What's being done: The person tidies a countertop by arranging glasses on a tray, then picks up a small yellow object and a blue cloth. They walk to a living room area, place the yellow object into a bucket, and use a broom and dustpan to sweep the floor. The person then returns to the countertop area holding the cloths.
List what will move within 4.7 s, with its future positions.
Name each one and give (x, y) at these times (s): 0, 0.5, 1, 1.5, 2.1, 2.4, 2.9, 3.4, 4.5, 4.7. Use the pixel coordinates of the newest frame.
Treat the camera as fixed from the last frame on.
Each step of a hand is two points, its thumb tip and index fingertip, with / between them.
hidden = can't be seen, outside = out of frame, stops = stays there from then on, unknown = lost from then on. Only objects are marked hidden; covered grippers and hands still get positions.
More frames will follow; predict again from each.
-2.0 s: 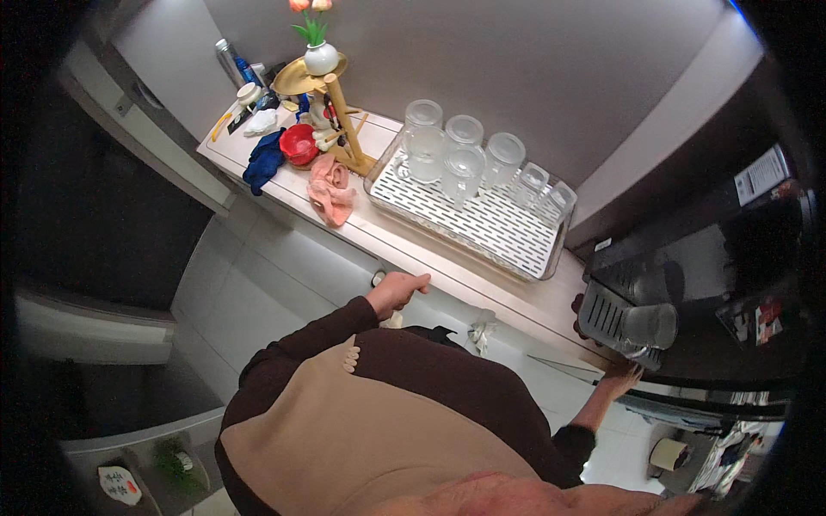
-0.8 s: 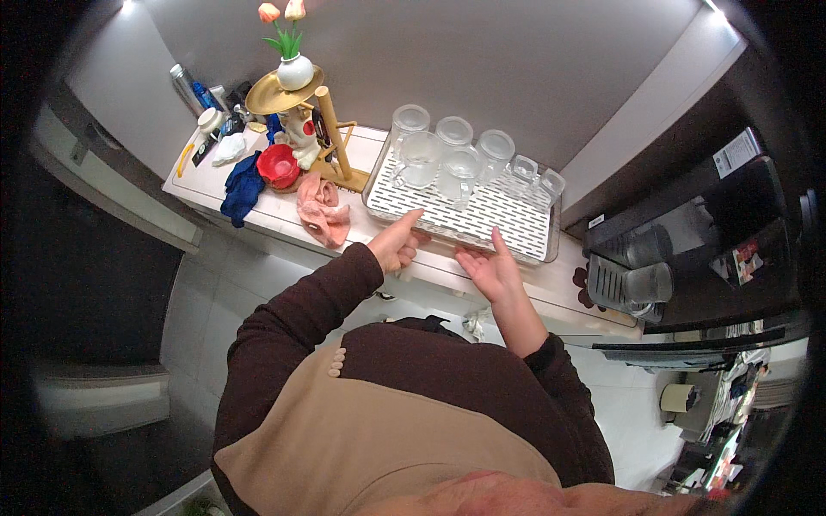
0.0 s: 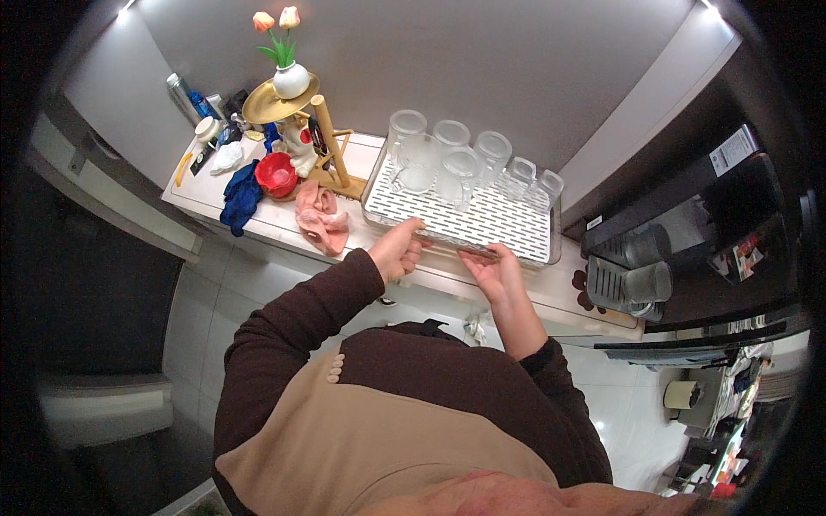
white slotted tray with glasses: (462, 203) (457, 227) (458, 235) (455, 236) (455, 236) (456, 236) (454, 228) (455, 229) (464, 206) (464, 199)
left hand: (421, 225)/(431, 244) (414, 263)/(426, 278) (410, 281)/(419, 294) (407, 271)/(422, 297) (410, 279)/(423, 296) (411, 282)/(422, 294) (410, 273)/(421, 287) (409, 271)/(419, 286) (408, 220)/(417, 249) (411, 214)/(418, 246)
right hand: (489, 244)/(476, 241) (485, 279)/(471, 272) (499, 286)/(489, 296) (528, 175)/(527, 172) (522, 186)/(526, 180) (523, 185)/(531, 179) (534, 176)/(538, 174) (525, 186)/(529, 188) (502, 261)/(483, 272) (506, 251)/(487, 261)

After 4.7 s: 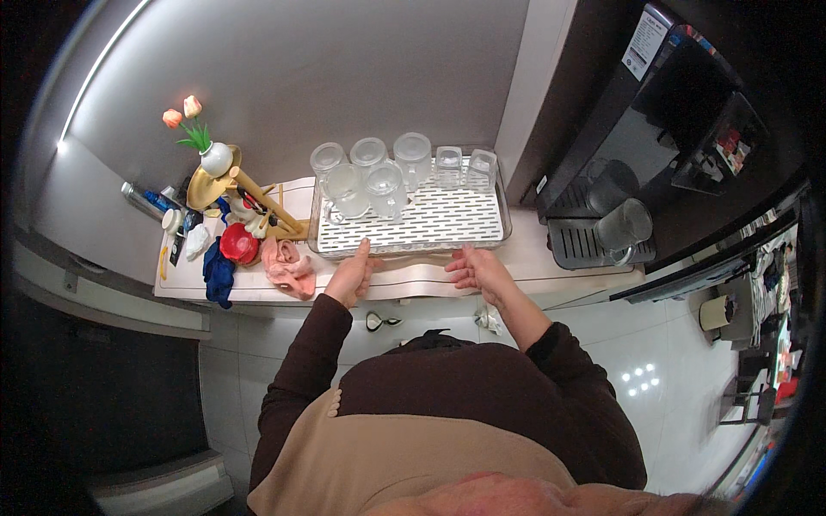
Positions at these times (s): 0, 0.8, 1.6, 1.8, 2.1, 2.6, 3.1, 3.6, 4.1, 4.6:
left hand: (363, 240)/(382, 266) (371, 284)/(364, 271) (336, 292)/(342, 293) (330, 294)/(338, 293) (298, 319)/(305, 315) (184, 315)/(190, 312) (167, 289)/(176, 294) (165, 285)/(171, 290) (168, 288)/(172, 293) (163, 257)/(163, 260)
right hand: (466, 242)/(453, 257) (498, 298)/(505, 264) (639, 265)/(633, 263) (653, 273)/(646, 271) (652, 275)/(646, 273) (511, 338)/(513, 344) (333, 339)/(340, 343) (329, 334)/(337, 338) (329, 343)/(337, 347) (323, 345)/(333, 349)

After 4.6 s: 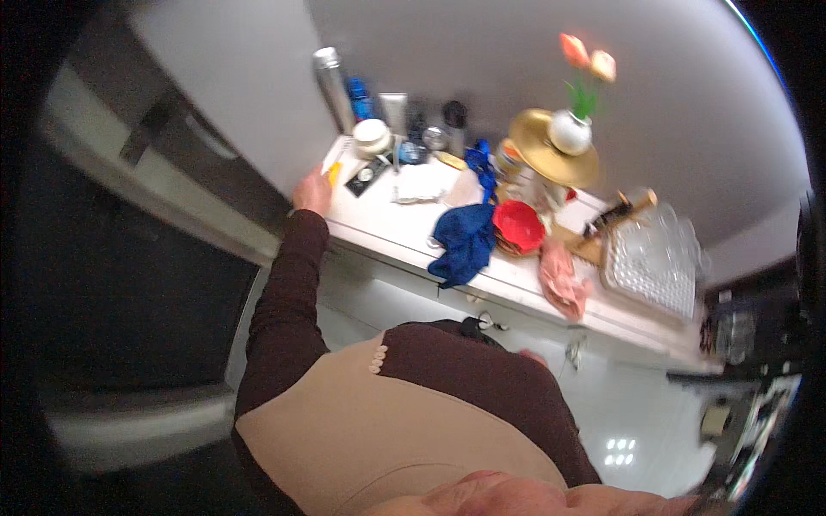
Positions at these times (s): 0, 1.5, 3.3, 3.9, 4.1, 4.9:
yellow strip: (334, 173) (334, 173) (339, 201) (402, 214) (412, 239) (449, 269)
left hand: (322, 174)/(316, 176) (305, 183)/(304, 185) (304, 213)/(312, 213) (366, 221)/(372, 225) (383, 244)/(390, 245) (417, 293)/(421, 295)
right hand: (513, 353)/(514, 357) (554, 291)/(572, 272) (520, 316)/(531, 299) (474, 333)/(470, 330) (448, 314)/(433, 314) (478, 251)/(472, 247)

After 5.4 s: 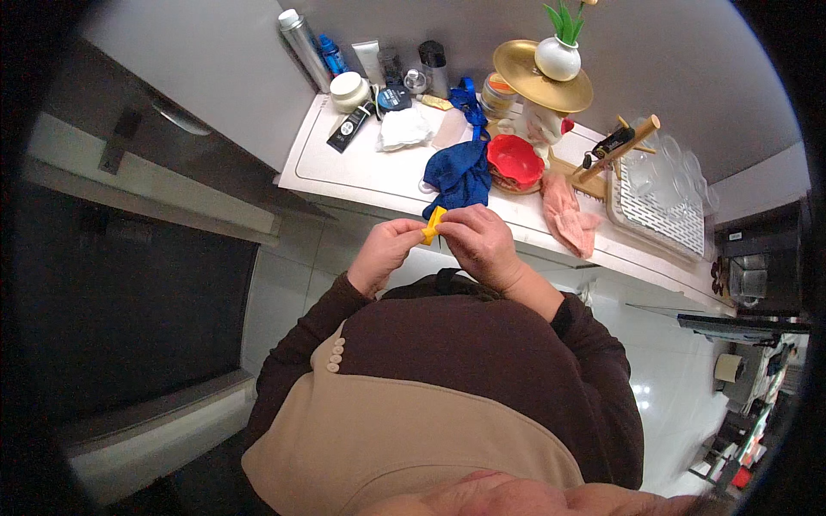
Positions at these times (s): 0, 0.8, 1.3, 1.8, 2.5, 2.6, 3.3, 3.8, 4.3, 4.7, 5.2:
yellow strip: (434, 224) (439, 222) (441, 217) (463, 213) (426, 240) (426, 239) (423, 247) (425, 239) (433, 234) (445, 222) (425, 233)
left hand: (424, 231)/(431, 231) (427, 229)/(433, 231) (429, 225)/(434, 227) (393, 210)/(412, 209) (392, 206)/(426, 198) (391, 208)/(424, 198) (389, 207)/(445, 205) (382, 212)/(439, 206) unknown
right hand: (450, 235)/(445, 226) (451, 219)/(440, 224) (455, 212)/(446, 216) (459, 216)/(456, 216) (426, 247)/(426, 246) (427, 244)/(429, 246) (424, 252)/(436, 249) (427, 242)/(436, 247) (433, 238)/(448, 250) (444, 225)/(450, 241) (425, 237)/(445, 247)

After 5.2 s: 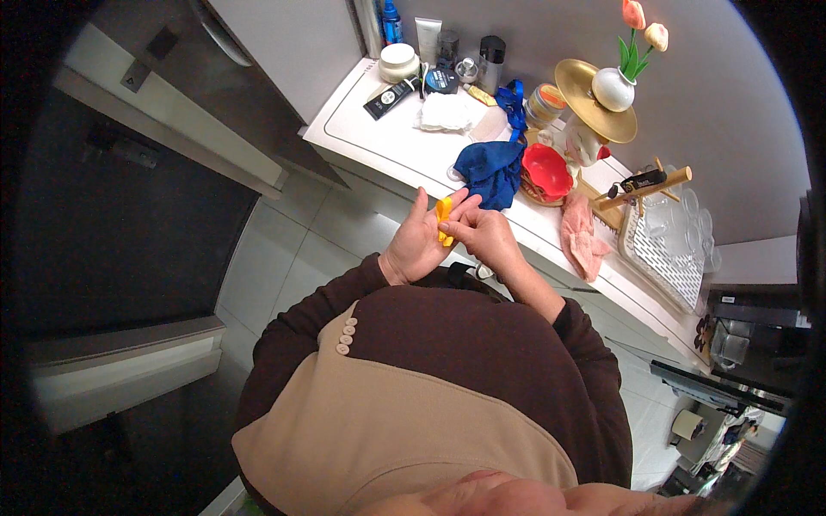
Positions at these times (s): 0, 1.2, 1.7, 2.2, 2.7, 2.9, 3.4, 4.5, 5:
yellow strip: (444, 219) (464, 207) (460, 203) (430, 207) (375, 216) (376, 225) (354, 292) (310, 315) (318, 329)
pink cloth: (582, 237) (582, 237) (582, 237) (582, 237) (572, 218) (527, 241) (491, 207) (635, 368) (658, 403)
dark blue cloth: (489, 172) (489, 172) (489, 172) (489, 172) (489, 172) (489, 172) (468, 171) (676, 377) (692, 408)
left hand: (416, 186)/(469, 192) (414, 178)/(466, 179) (416, 176)/(466, 178) (428, 193)/(443, 188) (376, 207)/(383, 193) (376, 216)/(382, 200) (351, 284)/(350, 265) (308, 308)/(310, 292) (316, 322)/(318, 307)
right hand: (445, 223)/(460, 238) (464, 210)/(471, 228) (460, 204)/(467, 225) (473, 209)/(482, 216) (575, 233)/(581, 221) (546, 223)/(547, 220) (493, 168)/(495, 152) (672, 388)/(657, 356) (686, 403)/(667, 393)

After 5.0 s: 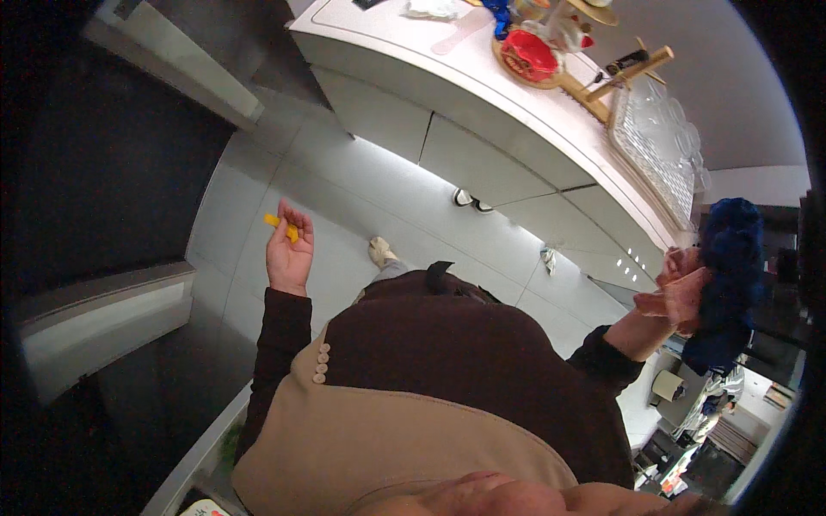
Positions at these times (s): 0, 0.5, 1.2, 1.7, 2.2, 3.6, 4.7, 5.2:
yellow strip: (283, 227) (391, 240) (396, 178) (447, 176) (569, 291) (673, 382) (702, 387) (697, 388)
pink cloth: (680, 294) (659, 367) hidden hidden (600, 486) (631, 479) (674, 460) (673, 454)
dark blue cloth: (727, 284) (698, 363) (736, 343) (682, 442) (632, 497) (642, 489) (680, 466) (677, 458)
left hand: (281, 218)/(284, 201) (397, 233)/(406, 219) (401, 169)/(412, 156) (454, 171)/(467, 164) (576, 291)/(582, 290) (674, 384)/(673, 388) (703, 389)/(702, 390) (698, 390)/(696, 391)
right hand: (712, 293)/(689, 283) (670, 351)/(666, 341) (658, 279)/(661, 255) (668, 314)/(683, 288) (597, 494)/(611, 484) (628, 495)/(639, 486) (673, 472)/(678, 466) (672, 464)/(675, 458)

